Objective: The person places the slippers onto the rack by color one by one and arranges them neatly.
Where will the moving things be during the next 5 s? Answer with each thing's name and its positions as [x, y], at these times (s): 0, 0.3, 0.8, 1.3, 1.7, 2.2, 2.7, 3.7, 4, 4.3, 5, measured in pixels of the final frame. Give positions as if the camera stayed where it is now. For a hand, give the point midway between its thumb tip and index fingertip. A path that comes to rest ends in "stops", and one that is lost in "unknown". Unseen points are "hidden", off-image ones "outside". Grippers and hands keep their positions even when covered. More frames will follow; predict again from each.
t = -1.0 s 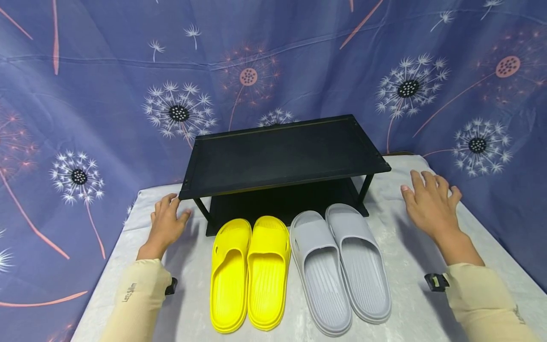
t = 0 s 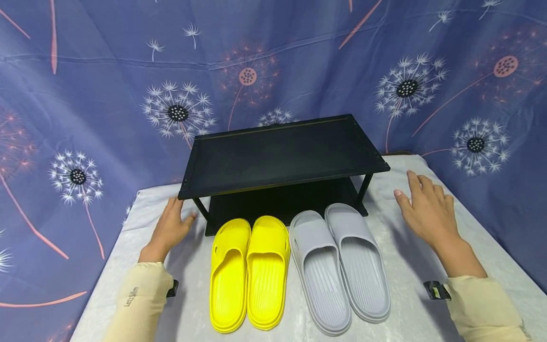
left hand: [193, 202] [197, 204] [200, 206] [204, 204] stops
right hand: [412, 179] [411, 181] [409, 186] [406, 189] [405, 191] [406, 195] [405, 197] [402, 204] [400, 209] [395, 216] [387, 232]

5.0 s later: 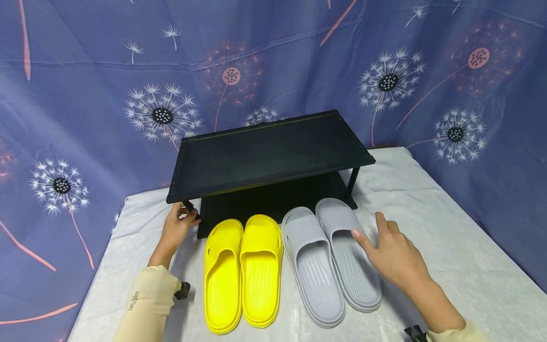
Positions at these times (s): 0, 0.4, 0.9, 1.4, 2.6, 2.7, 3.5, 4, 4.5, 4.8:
right hand: [374, 223] [374, 233] [372, 245] [370, 255] [365, 276] stops

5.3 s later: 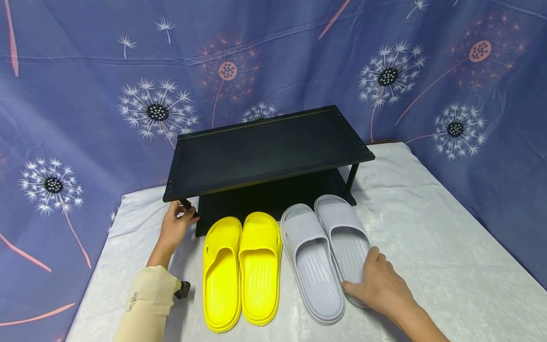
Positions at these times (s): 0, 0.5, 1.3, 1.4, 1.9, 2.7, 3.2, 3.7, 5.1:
gray slipper: [348, 250] [350, 249] [354, 244] [355, 243] [357, 241] [359, 241] [361, 239] [362, 226] [346, 187]
right hand: [366, 273] [369, 270] [376, 268] [376, 266] [380, 268] [382, 269] [384, 267] [385, 258] [372, 211]

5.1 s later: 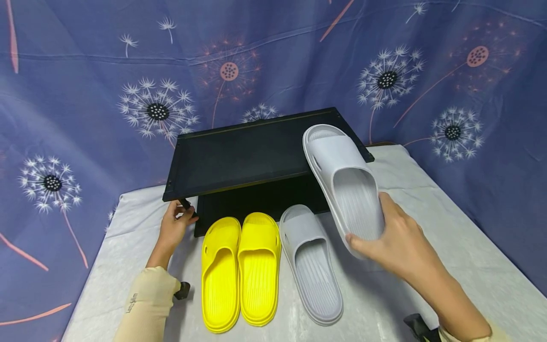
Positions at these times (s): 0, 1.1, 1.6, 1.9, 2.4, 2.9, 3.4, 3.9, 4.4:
gray slipper: [346, 188] [337, 160] [331, 148] [328, 144] stops
right hand: [371, 212] [361, 182] [355, 170] [353, 165] [350, 158] [345, 155] [342, 156] stops

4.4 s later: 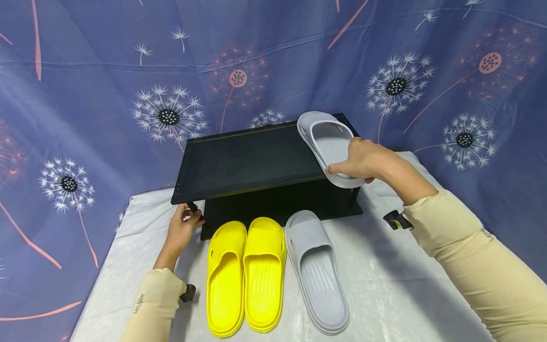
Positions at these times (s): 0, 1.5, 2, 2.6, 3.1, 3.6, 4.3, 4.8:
right hand: [347, 162] [360, 162] [365, 175] [359, 200] [353, 217] [350, 231] [344, 250] [339, 262]

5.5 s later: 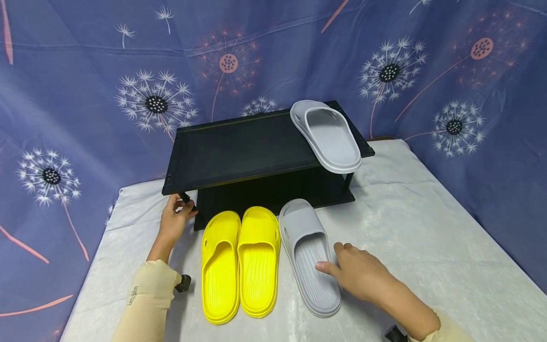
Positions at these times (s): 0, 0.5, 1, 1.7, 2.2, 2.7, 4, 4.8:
right hand: [332, 260] [331, 268] [329, 274] [327, 280] [325, 283] [324, 282] [321, 284] [322, 279]

